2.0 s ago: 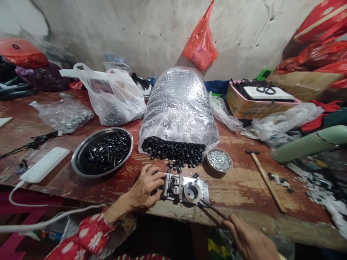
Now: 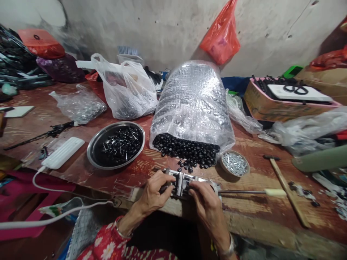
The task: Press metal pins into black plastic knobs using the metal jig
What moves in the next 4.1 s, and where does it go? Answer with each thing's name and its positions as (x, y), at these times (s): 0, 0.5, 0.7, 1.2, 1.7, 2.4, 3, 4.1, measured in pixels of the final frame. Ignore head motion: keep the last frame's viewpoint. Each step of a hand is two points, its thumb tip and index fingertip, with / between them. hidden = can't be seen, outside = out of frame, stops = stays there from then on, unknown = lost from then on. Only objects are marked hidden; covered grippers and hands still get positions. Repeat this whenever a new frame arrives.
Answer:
left hand: (172, 185)/(176, 181) (167, 185)/(172, 182) (167, 186)/(172, 182) (168, 187)/(172, 183) (168, 186)/(173, 182) (169, 185)/(172, 183) (168, 186)/(173, 183) (179, 162)/(182, 162)
right hand: (193, 190)/(190, 185) (196, 194)/(193, 191) (196, 194)/(193, 189) (194, 196)/(189, 191) (192, 194)/(188, 187) (192, 194)/(187, 187) (191, 192)/(187, 189) (193, 170)/(194, 174)

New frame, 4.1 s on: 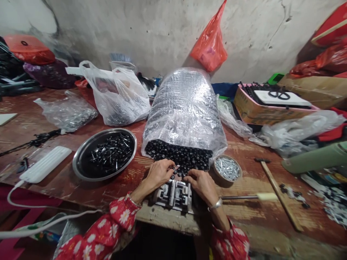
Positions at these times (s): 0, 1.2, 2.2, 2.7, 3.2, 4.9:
black plastic knob: (175, 168) (163, 182) (166, 183) hidden hidden hidden
black plastic knob: (184, 176) (190, 183) (181, 186) (182, 192) stops
small bunch of metal pins: hidden hidden hidden hidden (222, 164) (235, 173)
left hand: (172, 169)/(175, 168) (164, 184)/(168, 182) (164, 185)/(166, 187) stops
right hand: (186, 177)/(187, 181) (192, 184)/(189, 183) (184, 189)/(182, 190) (223, 167)/(219, 166) (225, 164)/(223, 158) (233, 175)/(236, 173)

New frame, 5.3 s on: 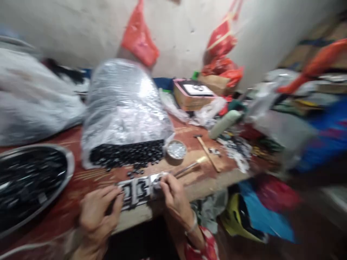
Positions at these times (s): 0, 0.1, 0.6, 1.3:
small bunch of metal pins: (160, 182) (154, 190) (134, 210) (128, 189)
left hand: (119, 197)/(121, 195) (123, 201)/(126, 197) (125, 214)/(130, 216) (126, 200)/(131, 200)
right hand: (162, 182)/(161, 189) (156, 190)/(156, 199) (142, 209)/(139, 216) (133, 186)/(133, 188)

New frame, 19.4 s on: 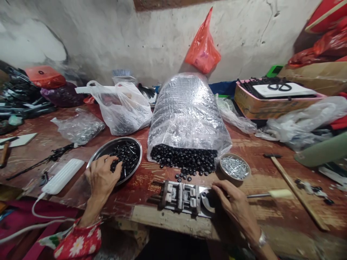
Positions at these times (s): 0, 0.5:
left hand: (119, 161)/(117, 159) (176, 177)/(180, 175)
right hand: (215, 187)/(213, 189) (192, 178)/(190, 180)

